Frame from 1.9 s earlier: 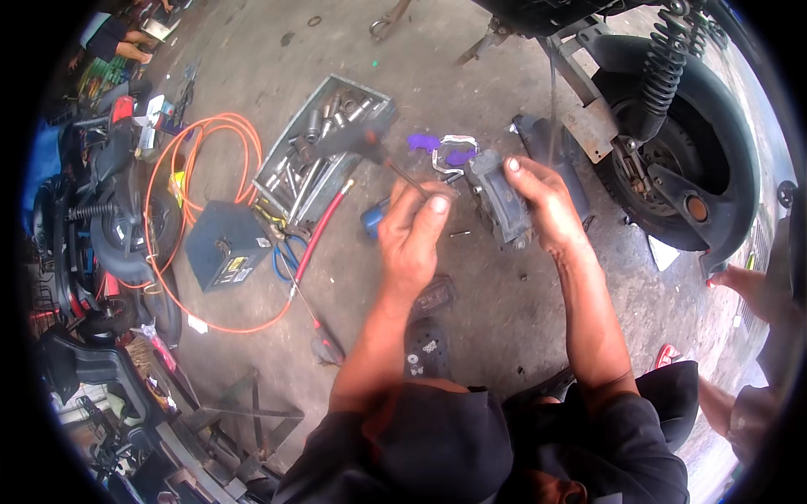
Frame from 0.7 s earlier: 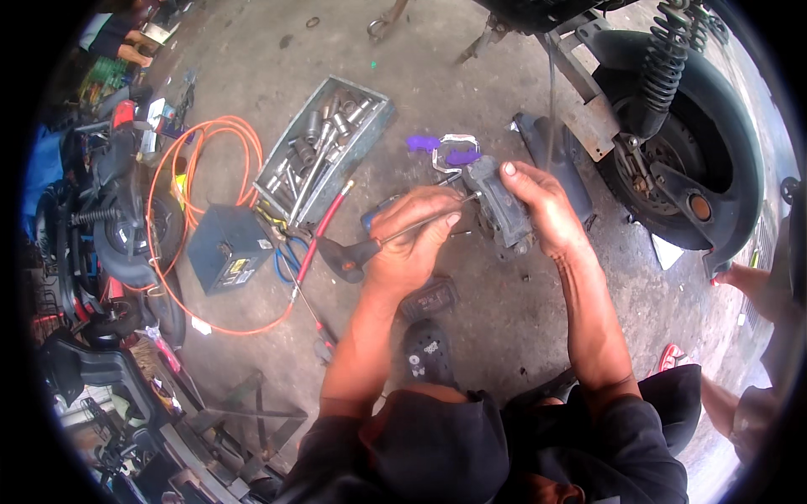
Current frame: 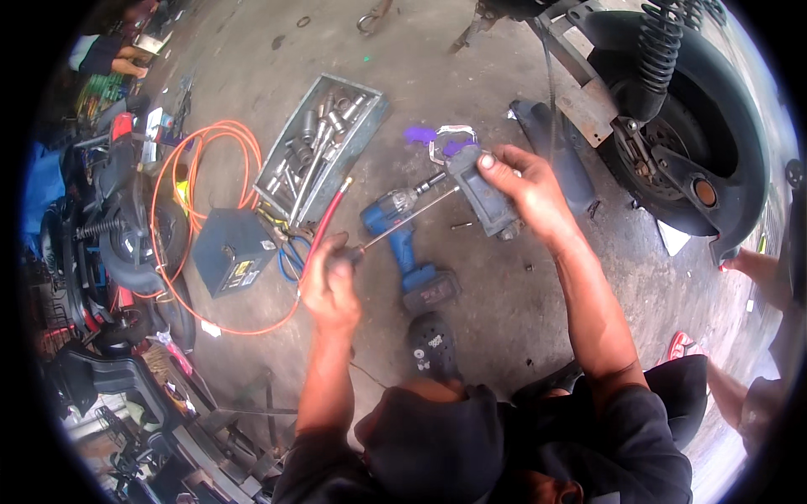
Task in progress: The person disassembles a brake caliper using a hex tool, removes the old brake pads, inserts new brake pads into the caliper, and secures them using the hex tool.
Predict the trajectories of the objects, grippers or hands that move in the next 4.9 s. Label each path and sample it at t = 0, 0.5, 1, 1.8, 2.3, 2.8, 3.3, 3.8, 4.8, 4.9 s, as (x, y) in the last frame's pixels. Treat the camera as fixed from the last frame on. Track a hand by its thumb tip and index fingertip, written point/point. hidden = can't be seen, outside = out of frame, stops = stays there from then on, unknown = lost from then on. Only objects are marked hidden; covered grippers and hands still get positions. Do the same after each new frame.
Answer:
T-handle hex tool: (368, 246) (381, 228) (378, 226) (381, 185) (380, 194) (395, 207) (364, 202) (446, 154) (462, 204) hidden
grey brake caliper: (483, 190) (494, 186) (490, 185) (502, 170) (495, 173) (501, 175) (509, 174) (493, 187) (538, 177) (550, 175)
small metal retaining pin: hidden hidden hidden (468, 159) (468, 164) (471, 169) (452, 194) hidden hidden hidden
left hand: (344, 258)/(339, 236) (361, 278)/(330, 236) (344, 264)/(364, 232) (399, 164)/(403, 161) (424, 166)/(430, 173) (456, 170)/(453, 168) (416, 172)/(431, 175) (466, 184)/(462, 175) (462, 213)/(445, 204) (477, 202)/(468, 184)
right hand: (484, 160)/(485, 160) (496, 155)/(496, 161) (495, 151)/(487, 156) (516, 131)/(496, 142) (510, 135)/(493, 145) (518, 131)/(495, 145) (522, 138)/(505, 145) (499, 152)/(496, 158) (583, 130)/(521, 127) (600, 136)/(537, 120)

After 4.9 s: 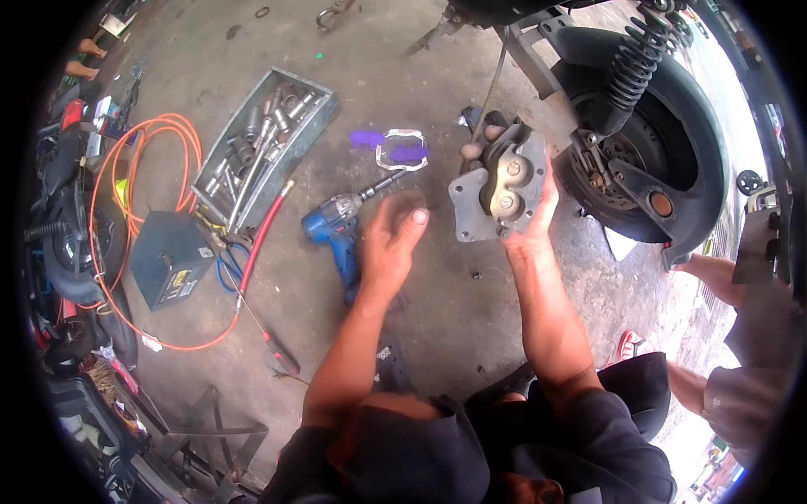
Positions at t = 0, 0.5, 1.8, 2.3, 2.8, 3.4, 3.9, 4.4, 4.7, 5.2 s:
grey brake caliper: (504, 185) (499, 239) (440, 240) (440, 241) (418, 255) (452, 244) (458, 232) stops
worn brake pad: (509, 186) (486, 252) (423, 242) (424, 245) (404, 245) (384, 245) (402, 242) (386, 244) (383, 244) (338, 245)
worn brake pad: hidden (490, 242) (432, 241) (433, 243) hidden hidden (410, 246) (415, 258) (417, 263) (417, 256)
left hand: (423, 212)/(413, 193) (452, 239)/(469, 207) (428, 277)/(418, 256) (427, 277)/(420, 256) (406, 242)/(400, 223) (360, 241)/(371, 234) (398, 260)/(397, 242) (372, 248)/(373, 243) (366, 249)/(368, 244) (325, 254)/(326, 249)
right hand: (557, 146)/(492, 129) (559, 179)/(491, 177) (451, 201)/(426, 205) (458, 206)/(427, 199) (433, 229)/(425, 215) (461, 227)/(472, 219) (432, 225)/(412, 224) (428, 233)/(403, 221) (418, 239)/(402, 222) (415, 239)/(410, 217)

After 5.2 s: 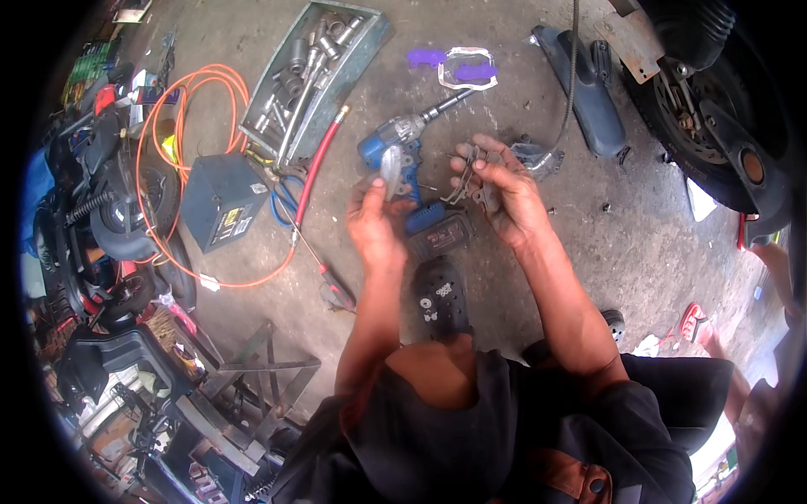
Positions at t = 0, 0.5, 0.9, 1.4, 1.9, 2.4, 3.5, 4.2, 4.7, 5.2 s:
worn brake pad: (395, 171) (379, 212) (400, 215) (379, 226) (360, 237) stops
worn brake pad: (484, 184) (435, 199) (427, 216) (377, 225) (329, 235) stops
purple brake pad: (474, 73) (474, 73) (474, 73) (474, 73) (474, 73) (477, 73) (447, 138) (448, 141) (458, 157) (510, 141)
thin metal spring clip: (459, 186) (410, 205) (415, 188) (420, 167) (393, 167) (404, 169) (427, 138) (430, 140) (444, 159) hidden
left hand: (380, 181)/(382, 176) (362, 224)/(367, 217) (410, 223)/(404, 208) (355, 223)/(327, 209) (406, 165)/(397, 151) (384, 158)/(392, 146) (423, 133)/(419, 115) (428, 137)/(426, 120) (434, 145)/(437, 127) (423, 67)/(427, 43)
right hand: (481, 164)/(476, 140) (428, 178)/(423, 161) (404, 195)/(403, 172) (425, 144)/(430, 128) (433, 130)/(439, 121) (500, 82)/(488, 66) (469, 143)/(460, 140) (469, 134)/(455, 140) (478, 145)/(448, 141) (527, 132)/(501, 128)

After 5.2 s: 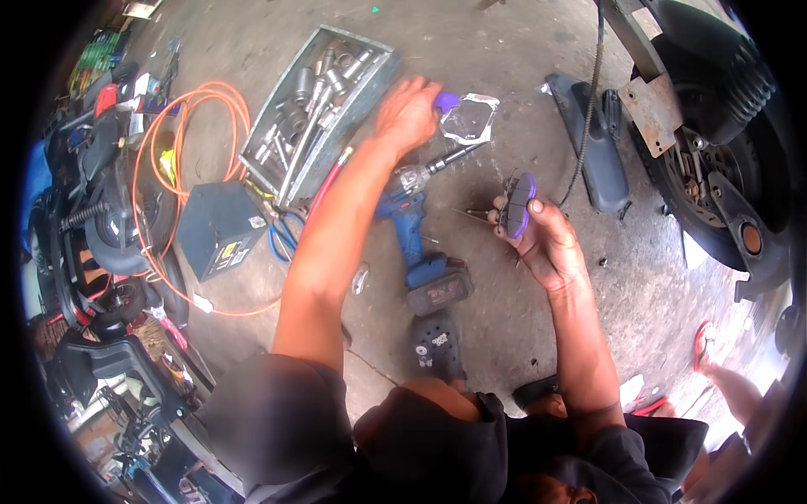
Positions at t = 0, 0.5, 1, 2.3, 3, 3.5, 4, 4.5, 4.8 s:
grey brake caliper: (530, 221) (530, 221) (530, 221) (530, 221) (530, 221) (530, 221) (512, 214) (636, 175) (636, 204)
purple brake pad: (517, 208) (529, 208) (517, 208) (496, 209) (464, 240) (423, 244) (438, 248) (426, 238) (572, 256)
purple brake pad: (443, 101) (437, 111) (423, 143) (476, 204) (449, 237) hidden hidden hidden (562, 248)
left hand: (431, 111)/(437, 84) (423, 111)/(433, 96) (420, 148)/(411, 122) (482, 226)/(474, 189) (459, 254)/(458, 231) (420, 246)/(415, 226) (433, 242)/(434, 225) (418, 234)/(422, 207) (552, 259)/(546, 200)
right hand: (535, 202)/(509, 191) (544, 205)/(522, 196) (524, 204)/(515, 190) (496, 218)/(495, 190) (464, 239)/(457, 222) (501, 238)/(526, 207) (517, 226)/(511, 191) (687, 201)/(665, 139) (702, 228)/(662, 150)

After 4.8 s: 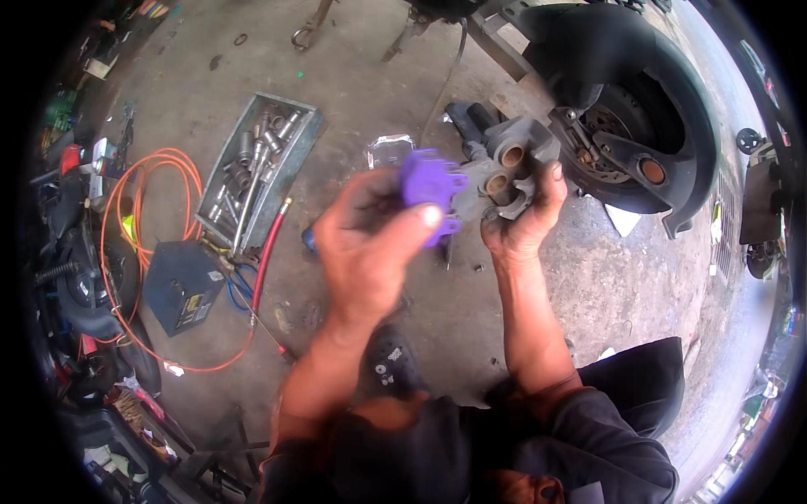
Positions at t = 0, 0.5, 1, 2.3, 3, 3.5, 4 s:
grey brake caliper: (507, 170) (505, 170) (503, 190) (485, 184) (492, 186) (500, 200) (481, 212)
purple brake pad: (430, 195) (481, 195) (474, 197) (475, 187) (504, 195) (503, 211) (483, 224)
purple brake pad: (435, 204) (479, 189) hidden hidden (497, 182) (498, 203) (480, 214)
left hand: (427, 211)/(417, 176) (471, 209)/(467, 182) (470, 217)/(460, 191) (464, 201)/(457, 171) (462, 229)/(481, 195) (479, 231)/(509, 206) (455, 220)/(446, 202)
right hand: (564, 162)/(518, 123) (546, 195)/(502, 156) (542, 204)/(494, 160) (509, 198)/(482, 161) (530, 182)/(494, 159) (556, 206)/(505, 171) (499, 202)/(480, 186)

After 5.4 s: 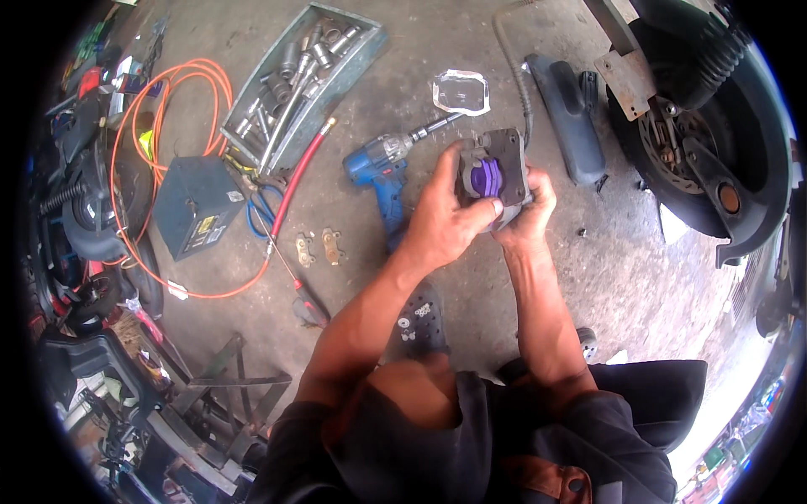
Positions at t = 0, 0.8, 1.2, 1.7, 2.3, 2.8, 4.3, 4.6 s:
T-handle hex tool: hidden hidden (492, 197) (492, 197) (400, 162) (453, 188) (498, 201) (505, 214)
grey brake caliper: (492, 174) (475, 183) (543, 200) (570, 202) (575, 200) (553, 199) stops
purple brake pad: (480, 178) (462, 186) (541, 210) (565, 210) (567, 211) (547, 208) stops
left hand: (498, 202)/(471, 142) (465, 215)/(440, 183) (473, 224)/(460, 198) (462, 198)/(468, 189) (431, 169)/(432, 153) (485, 193)/(488, 174) (483, 221)/(479, 211) (451, 186)/(453, 175)
right hand: (526, 169)/(497, 140) (504, 160)/(479, 155) (574, 170)/(545, 158) (594, 174)/(564, 159) (605, 170)/(566, 150) (577, 161)/(545, 152) (587, 172)/(551, 150) (584, 170)/(548, 153)

